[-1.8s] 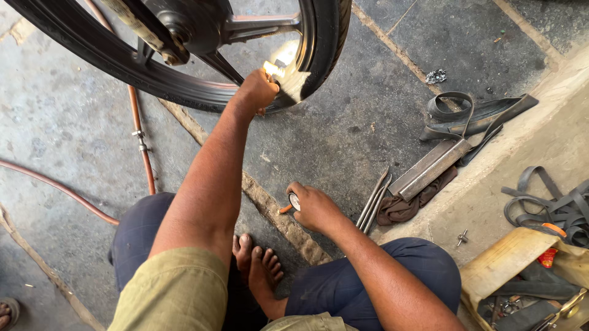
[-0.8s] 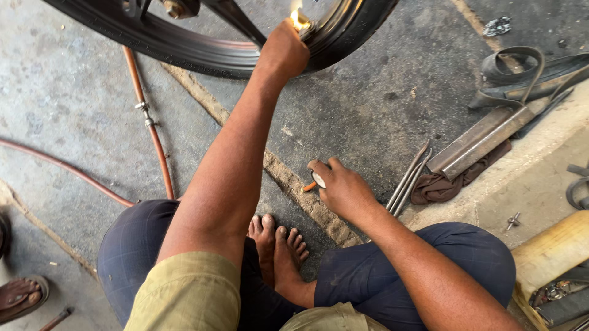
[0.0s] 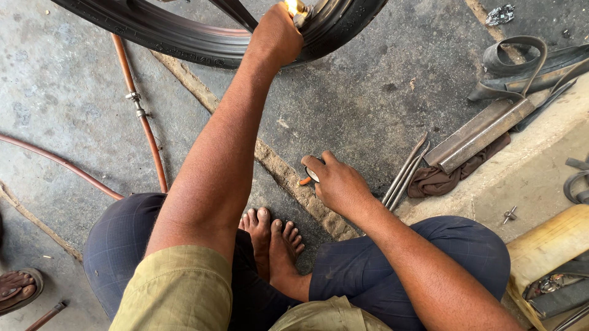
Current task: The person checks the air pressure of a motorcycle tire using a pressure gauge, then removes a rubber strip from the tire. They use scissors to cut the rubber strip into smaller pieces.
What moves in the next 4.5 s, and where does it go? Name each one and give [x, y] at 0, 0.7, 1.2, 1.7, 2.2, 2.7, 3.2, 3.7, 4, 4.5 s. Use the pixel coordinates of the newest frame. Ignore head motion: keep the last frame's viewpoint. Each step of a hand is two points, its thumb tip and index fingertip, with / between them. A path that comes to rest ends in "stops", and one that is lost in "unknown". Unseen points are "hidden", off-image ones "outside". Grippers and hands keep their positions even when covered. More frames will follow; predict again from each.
pressure gauge with short orange hose: [312, 175] [323, 168] [317, 173] [315, 170] [311, 171] [311, 169] [312, 168] stops

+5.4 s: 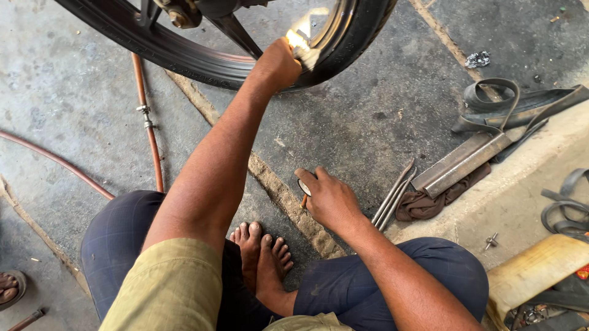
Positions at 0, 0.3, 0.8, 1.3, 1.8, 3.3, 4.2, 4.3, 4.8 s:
pressure gauge with short orange hose: [305, 188] [304, 187] [305, 187] [306, 186] [306, 187] [354, 18] outside outside outside
red air hose with brass chuck: [148, 123] [149, 123] [152, 123] [153, 121] [154, 121] [155, 119] [164, 114] [164, 114] [169, 115]
left hand: [292, 64]/[288, 52] [292, 63]/[289, 56] [292, 62]/[290, 57] [293, 62]/[289, 52] [293, 62]/[289, 52] [281, 58]/[296, 15] [300, 55]/[316, 14] [301, 56]/[317, 17] [307, 51]/[321, 18]
right hand: [311, 196]/[301, 169] [310, 196]/[301, 168] [308, 198]/[302, 168] [308, 198]/[303, 169] [309, 197]/[303, 169] [349, 33]/outside outside outside [358, 7]/outside

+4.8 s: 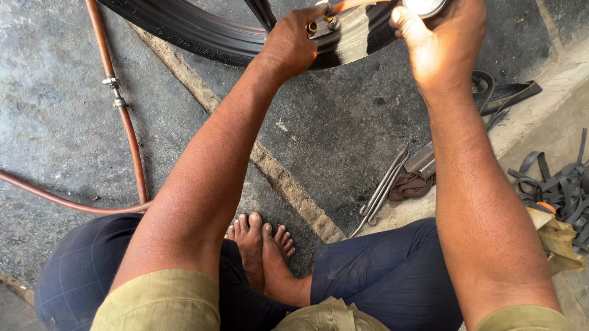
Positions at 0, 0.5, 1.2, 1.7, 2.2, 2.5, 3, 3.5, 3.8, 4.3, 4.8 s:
pressure gauge with short orange hose: [422, 6] [433, 65] [411, 17] [416, 12] [421, 6] [424, 2] outside outside outside outside outside
red air hose with brass chuck: [120, 102] [120, 106] [118, 100] [122, 93] [116, 90] [114, 82] [112, 78] [114, 77] [114, 76] [107, 69] [109, 65]
left hand: [305, 41]/[323, 7] [286, 30]/[281, 6] [297, 31]/[314, 5] [300, 33]/[308, 22] [304, 34]/[315, 19] [305, 34]/outside [306, 32]/outside [316, 27]/outside [322, 11]/[317, 16] [313, 11]/[309, 4] [315, 23]/[311, 4]
right hand: [402, 11]/outside [408, 69]/[441, 40] [380, 3]/outside unknown

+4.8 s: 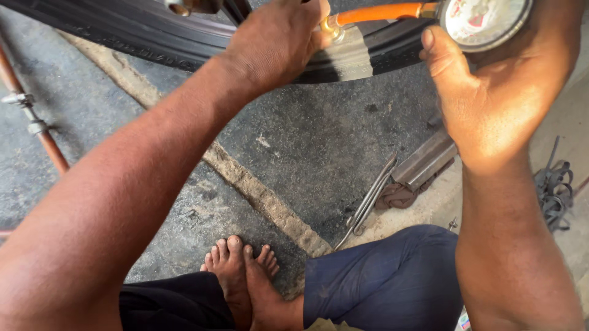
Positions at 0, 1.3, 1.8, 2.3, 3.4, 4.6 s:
pressure gauge with short orange hose: [482, 17] [353, 167] [360, 166] [350, 159] [339, 159] [337, 143]
red air hose with brass chuck: [38, 127] [42, 131] [76, 124] [87, 103] [42, 106] [42, 106]
motorcycle front wheel with black tire: [202, 41] [202, 41] [202, 41] [202, 41] outside [199, 292]
left hand: [308, 39]/[302, 16] [314, 2]/[303, 21] [315, 2]/[303, 32] outside/[302, 19] outside outside/[87, 180]
right hand: [443, 62]/outside [343, 179]/[356, 148] [352, 178]/[362, 146] [345, 172]/[352, 143] [343, 172]/[340, 147] [337, 159]/[340, 128]

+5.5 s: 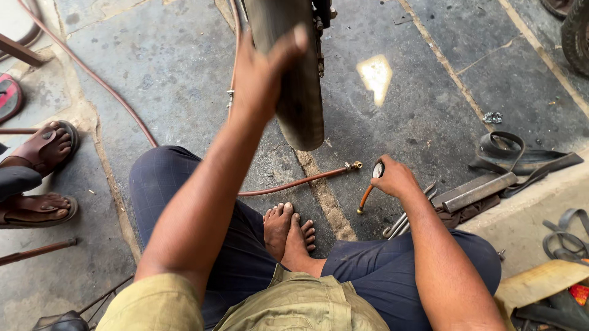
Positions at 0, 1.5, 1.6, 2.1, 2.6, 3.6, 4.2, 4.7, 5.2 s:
motorcycle front wheel with black tire: [287, 64] hidden [308, 86] [307, 89] [325, 95] [329, 88] stops

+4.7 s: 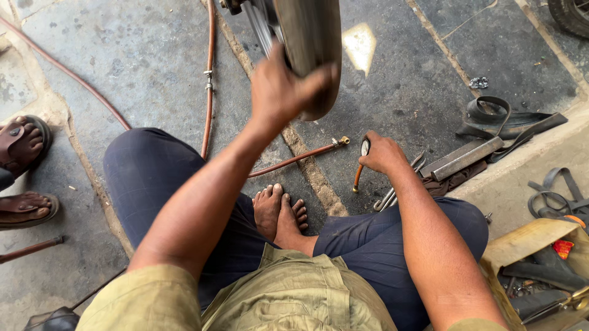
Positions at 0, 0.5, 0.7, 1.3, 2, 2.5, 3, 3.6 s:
motorcycle front wheel with black tire: [304, 51] [305, 52] [305, 58] [309, 62] [312, 66] [308, 58] [325, 65] [314, 64]
left hand: [331, 68]/[291, 50] [329, 59]/[271, 30] [330, 103]/[286, 67] [334, 82]/[297, 51] [336, 91]/[295, 59] [337, 104]/[308, 74] [332, 25]/[300, 2] [340, 76]/[295, 38]

